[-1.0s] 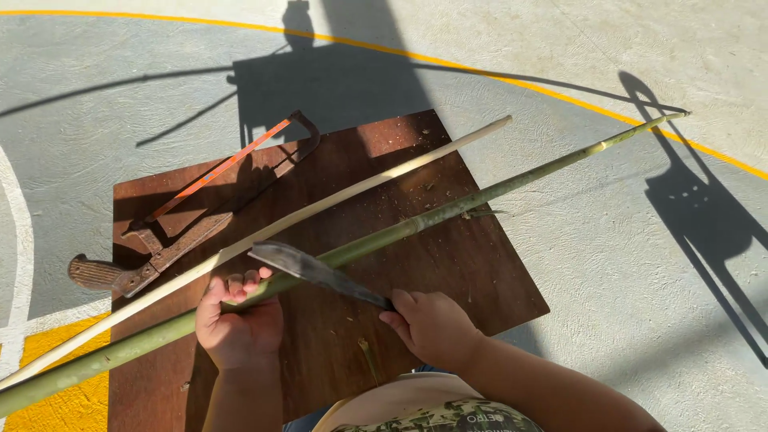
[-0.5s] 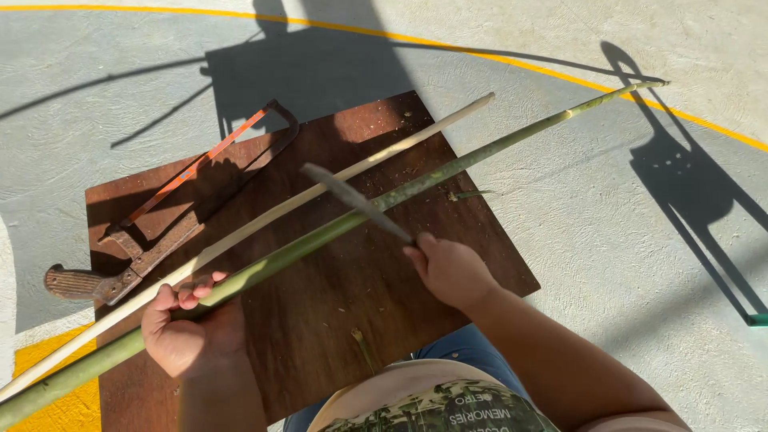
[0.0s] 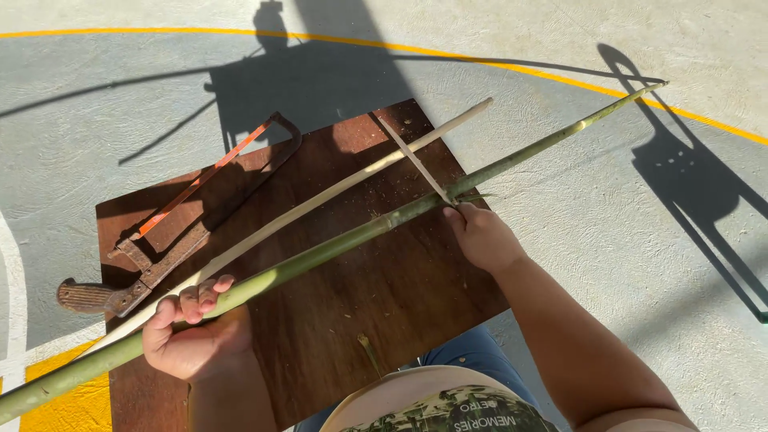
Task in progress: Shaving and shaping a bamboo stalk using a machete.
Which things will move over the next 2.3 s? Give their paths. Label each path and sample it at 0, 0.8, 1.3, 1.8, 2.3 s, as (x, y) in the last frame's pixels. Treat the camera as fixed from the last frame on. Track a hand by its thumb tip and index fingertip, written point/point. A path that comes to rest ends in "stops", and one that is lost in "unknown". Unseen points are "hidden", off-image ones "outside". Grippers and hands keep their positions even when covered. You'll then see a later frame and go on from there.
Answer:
long green bamboo stalk: (367, 230) (366, 223) (386, 202) (359, 218) (355, 200)
steel machete with dark handle: (418, 164) (386, 196) (330, 223) (466, 149) (338, 216)
left hand: (160, 307)/(177, 326) (161, 271)/(182, 289) (155, 265)/(184, 287) (126, 284)/(151, 300) (121, 268)/(140, 287)
right hand: (448, 212)/(457, 219) (428, 245)/(433, 240) (417, 240)/(423, 257) (473, 194)/(479, 208) (395, 274)/(402, 260)

